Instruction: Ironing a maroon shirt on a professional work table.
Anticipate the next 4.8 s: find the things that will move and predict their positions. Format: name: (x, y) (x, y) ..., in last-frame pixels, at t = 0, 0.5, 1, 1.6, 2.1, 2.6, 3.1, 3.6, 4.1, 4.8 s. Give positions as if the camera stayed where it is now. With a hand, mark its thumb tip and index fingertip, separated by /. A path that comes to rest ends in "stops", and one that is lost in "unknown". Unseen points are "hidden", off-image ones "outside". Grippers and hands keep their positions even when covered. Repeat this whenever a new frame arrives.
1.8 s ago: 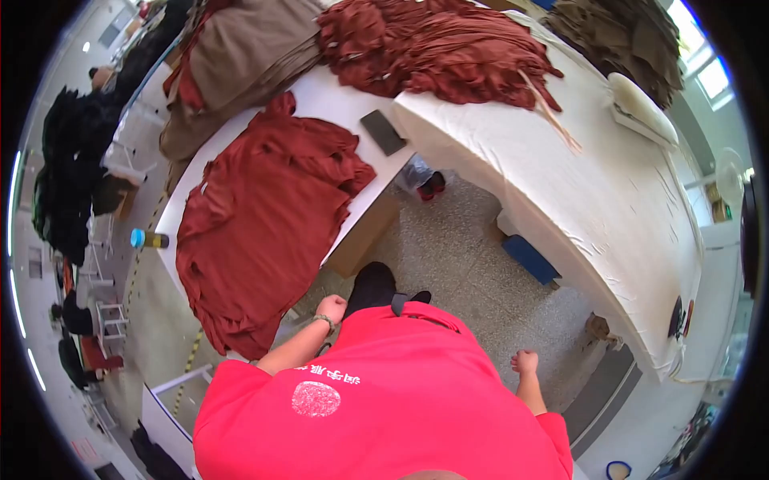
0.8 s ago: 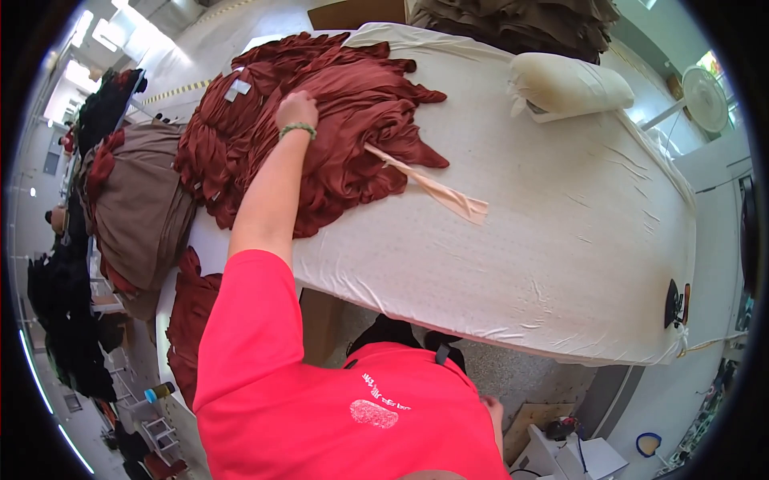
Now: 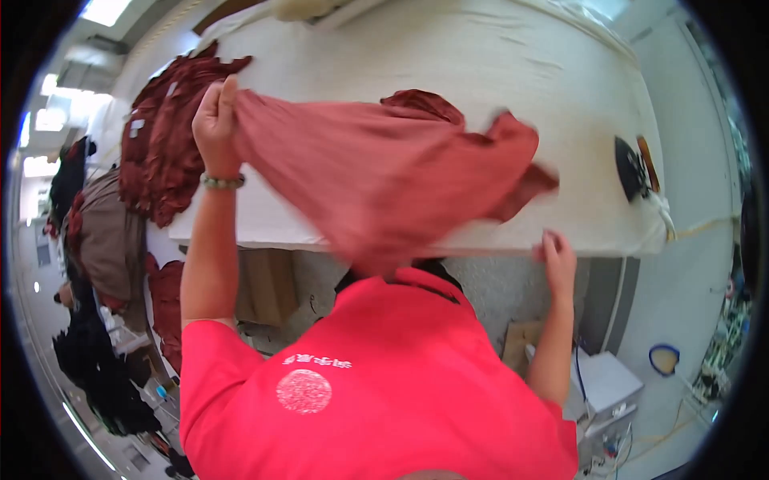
maroon long-sleeved shirt: (390, 174) (386, 200) (376, 193) (434, 52) (498, 147) (450, 129) (467, 138) (499, 166) (398, 31) (404, 130)
left hand: (228, 83)/(239, 95) (357, 182)/(354, 167) (363, 80)/(370, 86) (145, 130)/(155, 122) (154, 102)/(166, 97) (317, 87)/(301, 84) (483, 105)/(480, 104) (520, 154)/(509, 156) unknown
right hand: (546, 236)/(543, 233) (456, 216)/(463, 188) (452, 165)/(449, 152) (674, 147)/(670, 138) (679, 170)/(676, 166) (643, 214)/(643, 215) (663, 222)/(661, 218) (684, 272)/(686, 266) (676, 123)/(677, 105) (596, 193)/(596, 187)

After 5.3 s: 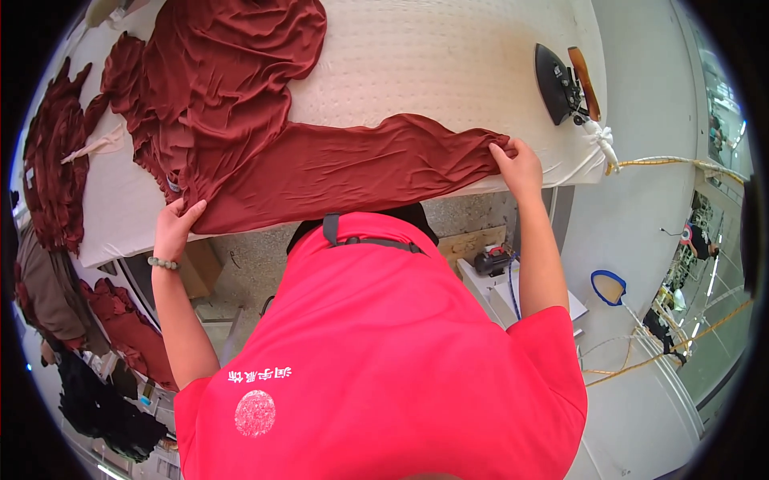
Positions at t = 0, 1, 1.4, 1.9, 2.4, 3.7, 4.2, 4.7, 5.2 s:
maroon long-sleeved shirt: (234, 102) (230, 20) (235, 96) (241, 92) (246, 94) (232, 63) (236, 65) (244, 102) (266, 131)
black steam iron with wooden handle: (560, 85) (560, 85) (560, 85) (560, 85) (560, 85) (560, 85) (560, 85) (560, 85) (528, 67)
left hand: (198, 201)/(200, 200) (94, 98)/(96, 79) (202, 186)/(205, 197) (195, 192)/(194, 191) (201, 201)/(191, 205) (301, 87)/(288, 87) (300, 82)/(288, 86) (491, 134)/(501, 109) (511, 133)/(520, 108)
right hand: (504, 149)/(506, 147) (564, 7)/outside (513, 108)/(511, 98) (517, 129)/(508, 119) (518, 141)/(512, 132) (515, 108)/(521, 109) (514, 102)/(522, 105) (513, 99)/(518, 98) (538, 62)/(541, 50)

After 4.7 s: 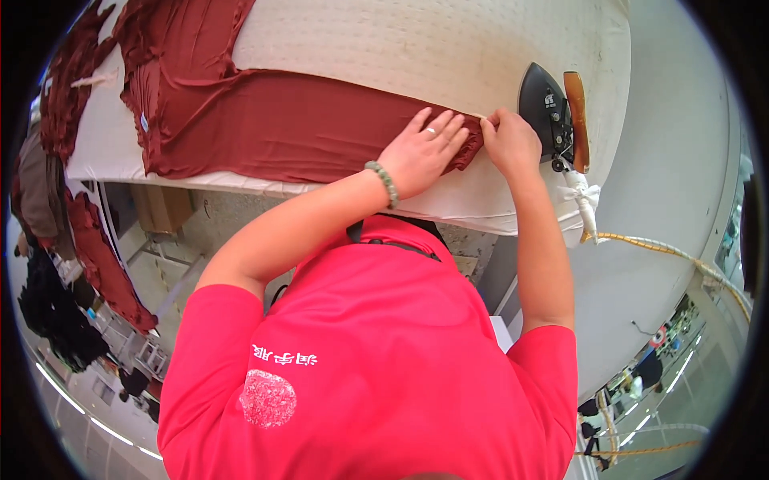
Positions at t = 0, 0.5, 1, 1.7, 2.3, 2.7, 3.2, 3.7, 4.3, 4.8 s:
maroon long-sleeved shirt: (198, 72) (216, 101) (222, 112) (235, 111) (201, 57) (195, 85) (203, 67) (95, 49) (240, 60) (237, 77)
black steam iron with wooden handle: (549, 114) (517, 88) (454, 88) (448, 88) (301, 64) (337, 38) (436, 13) stops
left hand: (442, 153)/(464, 128) (473, 159)/(492, 133) (474, 162)/(493, 137) (242, 71)/(238, 63) (261, 54)/(261, 46) (156, 114)/(157, 110) (162, 160)/(159, 164) unknown
right hand: (487, 121)/(495, 122) (528, 85)/(541, 73) (483, 86)/(452, 55) (469, 90)/(460, 66) (304, 59)/(313, 42) (339, 25)/(355, 8) (488, 113)/(515, 102) (645, 50)/(623, 41) (516, 151)/(519, 159) (521, 157)/(533, 161)

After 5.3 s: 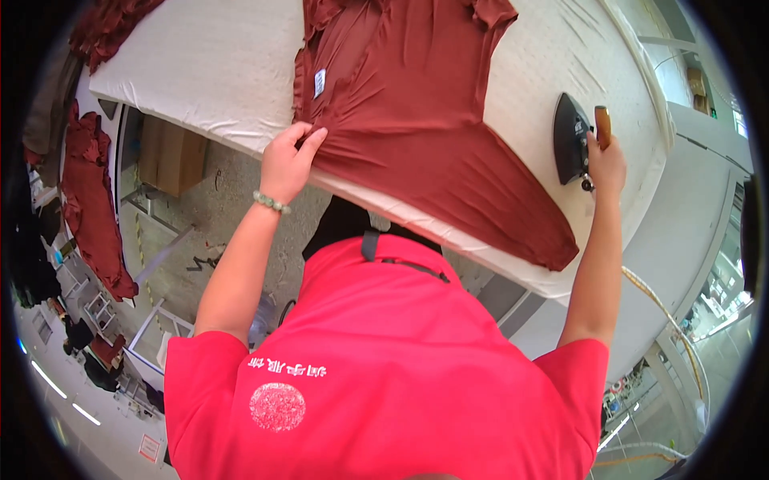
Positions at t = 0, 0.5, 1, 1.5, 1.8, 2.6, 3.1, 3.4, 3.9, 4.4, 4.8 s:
maroon long-sleeved shirt: (415, 90) (412, 81) (389, 95) (404, 95) (399, 84) (375, 65) (490, 50) (574, 253) (465, 178) outside (328, 177)
black steam iron with wooden handle: (577, 139) (399, 149) (458, 76) (552, 225) (423, 185) (594, 203) (604, 207) (610, 214) stops
left hand: (322, 130)/(315, 135) (322, 134)/(317, 141) (314, 144)/(310, 148) (283, 134)/(290, 139) (262, 117)/(271, 124) (265, 113)/(256, 111) (494, 118)/(470, 100) (520, 380)/(526, 365) (414, 160)/(417, 152) (543, 293)/(583, 289) (449, 383)/(478, 376)
right hand: (586, 138)/(601, 141) (417, 161)/(437, 150) (468, 72)/(487, 91) (555, 221)/(556, 235) (442, 219)/(469, 185) (598, 195)/(599, 197) (613, 192)/(617, 197) (631, 173)/(645, 157) (447, 17)/(450, 7) (609, 39)/(601, 34) (316, 81)/(320, 33)

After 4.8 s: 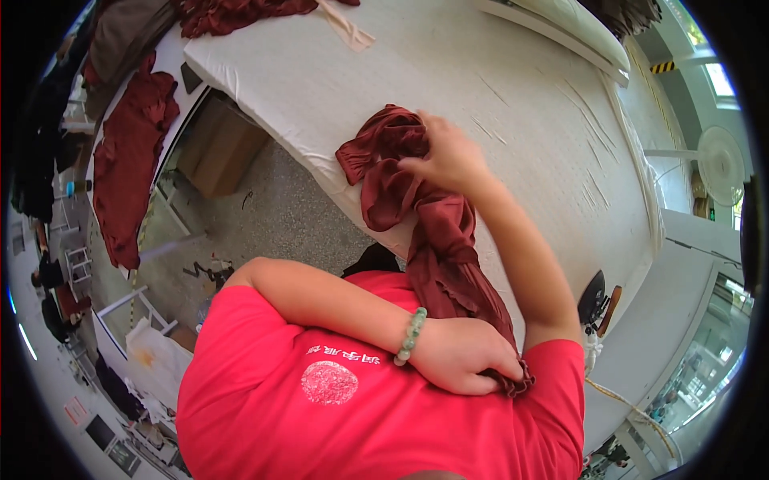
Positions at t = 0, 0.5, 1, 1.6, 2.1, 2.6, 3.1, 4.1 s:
maroon long-sleeved shirt: (433, 234) (513, 212) (479, 279) (525, 127) (470, 106) (448, 122) (461, 132) (499, 127)
left hand: (489, 389)/(507, 386) (450, 388)/(472, 389) (427, 284)/(444, 286) outside (341, 74)/(347, 58) (394, 136)/(387, 139) (378, 137)/(374, 138) (376, 40)/(369, 46)
right hand: (414, 157)/(426, 119) (631, 229)/(630, 226) (557, 330)/(560, 329) (636, 175)/(634, 175) (580, 303)/(574, 297) (562, 279)/(576, 273) (552, 324)/(551, 325) (594, 297)/(601, 285)

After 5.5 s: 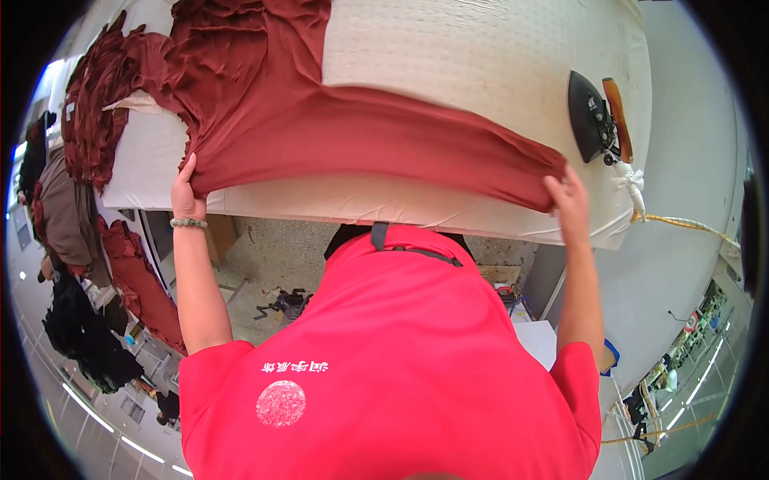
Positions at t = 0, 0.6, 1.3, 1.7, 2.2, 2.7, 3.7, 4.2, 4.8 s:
maroon long-sleeved shirt: (264, 84) (261, 97) (263, 75) (258, 64) (250, 73) (250, 90) (275, 114) (261, 90) (257, 89)
left hand: (195, 156)/(202, 148) (211, 180)/(209, 170) (328, 112)/(335, 103) (328, 114)/(322, 104) (330, 107)/(319, 99) (408, 206)/(413, 189) (473, 174)/(476, 162) (318, 105)/(313, 99) (325, 101)/(320, 97)
right hand: (541, 180)/(549, 165) (546, 192)/(540, 177) (534, 180)/(538, 178) (540, 176)/(547, 176) (548, 165)/(554, 166) (545, 168)/(549, 166) (542, 163)/(544, 163) (533, 159)/(534, 159) (540, 158)/(544, 160)

